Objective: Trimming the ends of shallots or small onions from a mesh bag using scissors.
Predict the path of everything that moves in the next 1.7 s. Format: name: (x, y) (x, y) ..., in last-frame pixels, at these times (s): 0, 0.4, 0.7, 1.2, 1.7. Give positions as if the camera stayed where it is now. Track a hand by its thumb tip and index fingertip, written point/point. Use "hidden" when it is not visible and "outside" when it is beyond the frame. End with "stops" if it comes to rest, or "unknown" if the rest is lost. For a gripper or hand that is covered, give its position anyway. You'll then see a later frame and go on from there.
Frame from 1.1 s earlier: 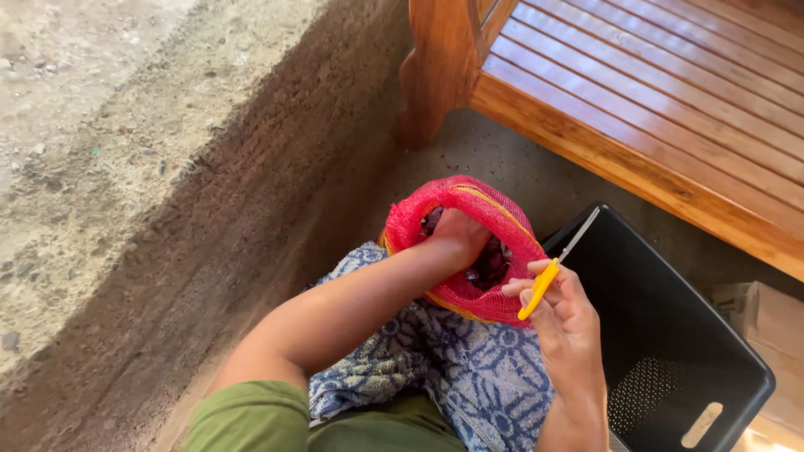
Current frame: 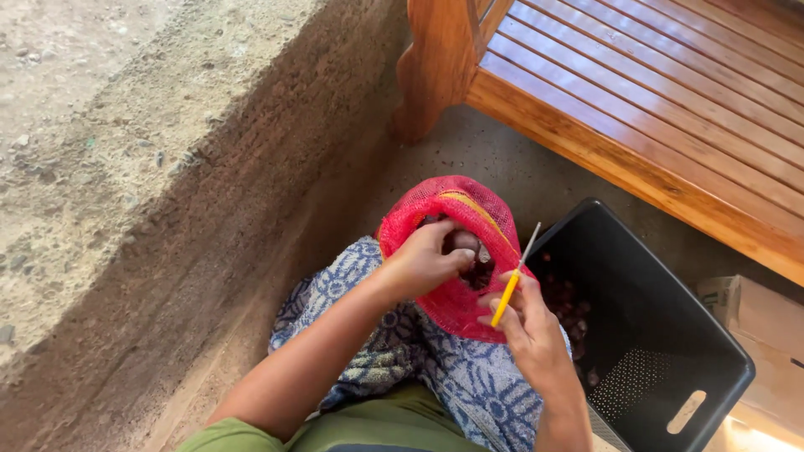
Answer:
yellow-handled scissors: (515, 277) (511, 294) (502, 288) (507, 299) (560, 258)
small purple shallot: (465, 244) (469, 246) (471, 250) (478, 261) (488, 253)
left hand: (471, 253)/(474, 241) (461, 236)/(474, 230) (465, 238)/(478, 227) (475, 248)/(491, 240) (492, 234)/(494, 237)
right hand: (502, 303)/(505, 276) (496, 333)/(527, 282) (492, 329)/(525, 280) (500, 332)/(504, 293) (519, 282)/(532, 255)

